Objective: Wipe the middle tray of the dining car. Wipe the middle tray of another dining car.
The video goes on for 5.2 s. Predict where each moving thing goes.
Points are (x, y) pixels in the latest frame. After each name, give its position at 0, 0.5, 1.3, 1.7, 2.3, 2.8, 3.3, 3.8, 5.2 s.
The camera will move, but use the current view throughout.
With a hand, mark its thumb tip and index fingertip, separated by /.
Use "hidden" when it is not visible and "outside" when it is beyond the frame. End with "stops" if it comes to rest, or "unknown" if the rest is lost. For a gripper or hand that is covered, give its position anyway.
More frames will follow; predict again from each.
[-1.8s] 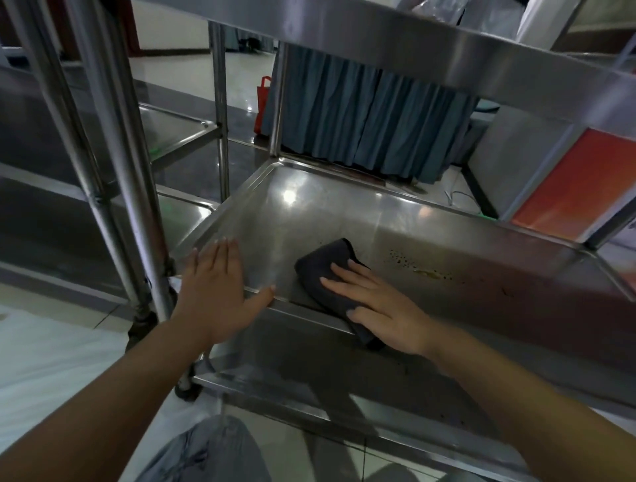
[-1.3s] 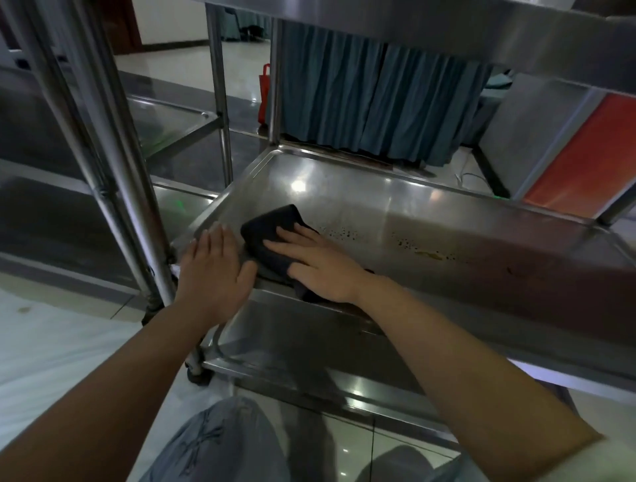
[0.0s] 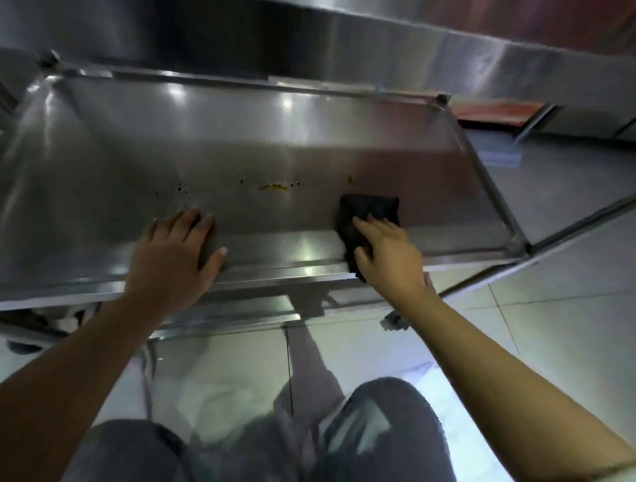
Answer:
dark gray cleaning cloth: (366, 225) (623, 210) hidden hidden outside outside outside outside outside
left hand: (223, 250)/(206, 224) (329, 250)/(320, 161) unknown

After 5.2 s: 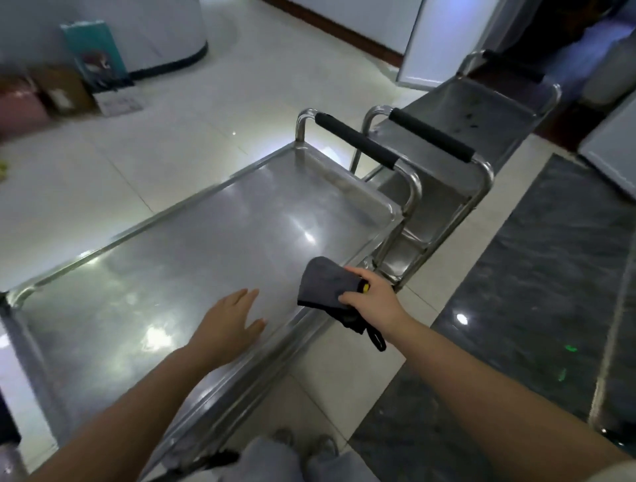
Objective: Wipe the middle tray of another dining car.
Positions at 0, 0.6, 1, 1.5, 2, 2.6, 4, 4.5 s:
dark gray cleaning cloth: (333, 291) (378, 272) (400, 291) (335, 295) (285, 327) (268, 331) (238, 363) (239, 312)
left hand: (266, 317)/(257, 287) (319, 311)/(297, 281) (345, 360)/(319, 335) (284, 377)/(264, 368) (263, 358)/(237, 352) (263, 357)/(240, 350) (233, 383)/(201, 384) (235, 384)/(210, 379)
right hand: (340, 297)/(340, 268) (386, 275)/(377, 255) (407, 293)/(393, 273) (340, 300)/(334, 285) (285, 342)/(273, 331) (271, 345)/(256, 334) (245, 372)/(226, 365) (235, 323)/(224, 310)

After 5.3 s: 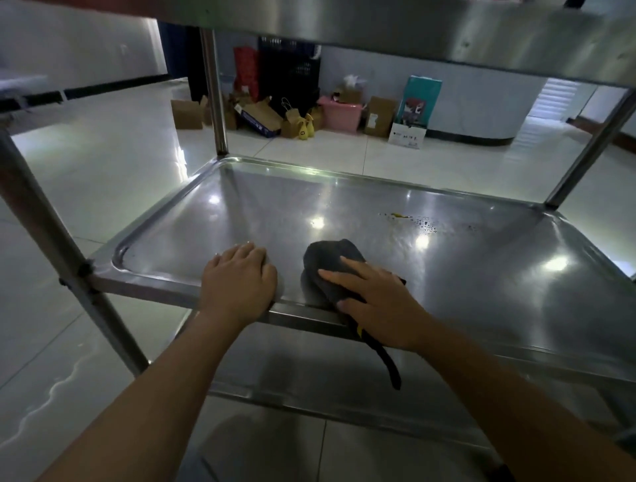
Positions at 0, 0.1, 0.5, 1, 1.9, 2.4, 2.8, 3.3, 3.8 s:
dark gray cleaning cloth: (338, 272) (307, 268) (337, 277) (371, 272) (427, 221) (443, 251) (486, 276) (566, 260) (515, 238)
left hand: (266, 261)/(263, 260) (265, 260)/(262, 258) (259, 257)/(258, 253) (272, 258)/(266, 250) (356, 256)/(339, 243) (368, 266)/(347, 245) (432, 280)/(397, 270) (428, 274)/(404, 274) (428, 273)/(406, 247)
right hand: (336, 296)/(320, 265) (307, 289)/(287, 261) (349, 296)/(322, 275) (377, 288)/(354, 267) (411, 224)/(408, 206) (434, 259)/(424, 233) (471, 289)/(464, 259) (548, 262)/(546, 240) (506, 245)/(502, 223)

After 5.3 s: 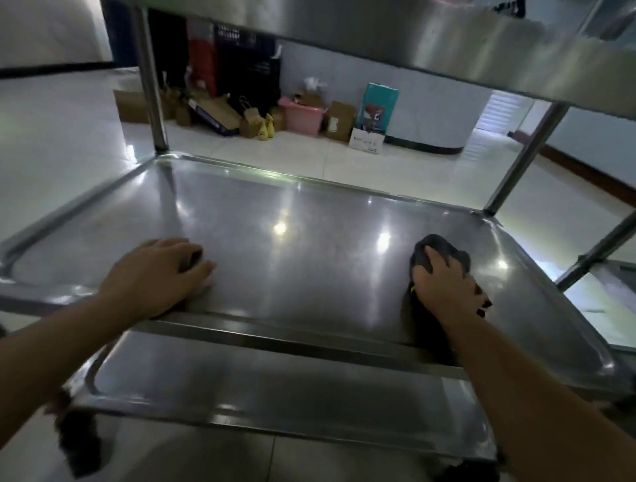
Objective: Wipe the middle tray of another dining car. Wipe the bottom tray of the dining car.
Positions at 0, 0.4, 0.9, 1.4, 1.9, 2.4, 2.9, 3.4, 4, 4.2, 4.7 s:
dark gray cleaning cloth: (440, 266) (232, 227) (336, 290) (300, 400) (278, 433) (275, 458) (272, 446) (272, 383) (389, 373) (356, 380) (389, 362)
left hand: (217, 261)/(203, 261) (197, 241)/(186, 255) (209, 247)/(190, 268) (261, 367)/(273, 350) (276, 409)/(281, 402) (286, 441)/(296, 440) (272, 417)/(272, 433) (269, 359)/(272, 360) (287, 401)/(286, 393) (278, 409)/(272, 381) (292, 401)/(278, 367)
right hand: (422, 266)/(425, 249) (215, 241)/(211, 215) (344, 312)/(329, 273) (324, 438)/(307, 386) (285, 464)/(276, 423) (291, 458)/(309, 385) (285, 450)/(291, 436) (268, 442)/(283, 371) (393, 373)/(395, 363) (348, 399)/(360, 378) (367, 363)/(374, 343)

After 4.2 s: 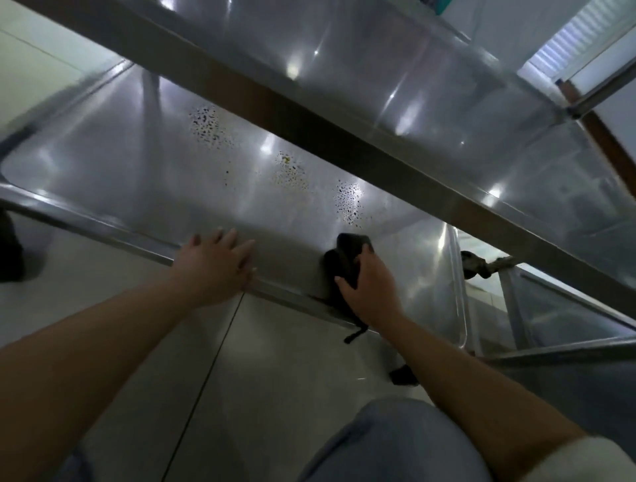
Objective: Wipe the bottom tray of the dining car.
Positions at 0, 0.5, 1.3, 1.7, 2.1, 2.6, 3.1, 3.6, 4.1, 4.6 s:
dark gray cleaning cloth: (351, 262) (389, 256) (384, 232) (430, 266) (320, 235) (261, 203) (193, 169) (142, 184) (146, 191) (169, 172)
left hand: (254, 266)/(252, 238) (273, 264)/(262, 226) (275, 265)/(264, 223) (278, 269)/(263, 230) (269, 271)/(252, 228) (168, 232)/(144, 180) (111, 209)/(80, 157) (112, 211)/(72, 150) (93, 215)/(54, 165) (106, 192)/(71, 158)
right hand: (337, 279)/(354, 263) (364, 250)/(377, 234) (362, 230)/(371, 214) (415, 267)/(424, 252) (310, 245)/(310, 221) (232, 210)/(242, 189) (162, 179)/(171, 155) (137, 206)/(124, 177) (147, 215)/(130, 188) (155, 190)/(152, 162)

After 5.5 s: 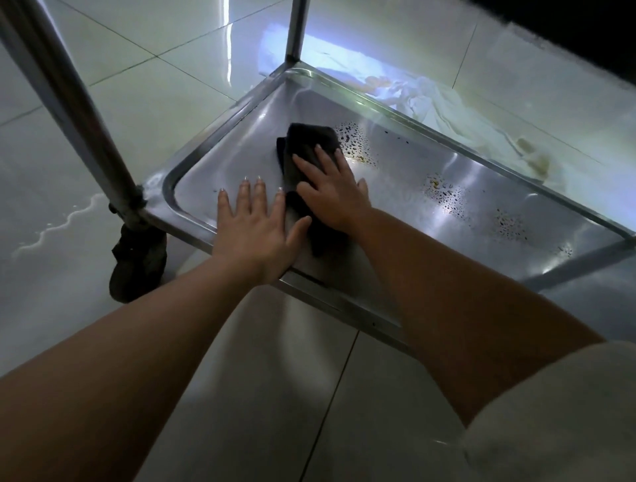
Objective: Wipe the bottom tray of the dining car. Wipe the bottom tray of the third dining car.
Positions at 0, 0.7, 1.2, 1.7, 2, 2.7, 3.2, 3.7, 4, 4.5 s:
dark gray cleaning cloth: (311, 164) (517, 266) (595, 296) (479, 238) outside (493, 331) hidden hidden hidden hidden
left hand: (309, 217)/(281, 182) (375, 243)/(348, 205) (441, 289)/(411, 248) (443, 293)/(411, 250) (450, 295)/(414, 250) (422, 409)/(415, 333) unknown
right hand: (299, 184)/(294, 154) (478, 263)/(500, 251) (572, 312)/(583, 288) (469, 263)/(469, 231) (623, 343)/(624, 324) (497, 383)/(477, 331) unknown

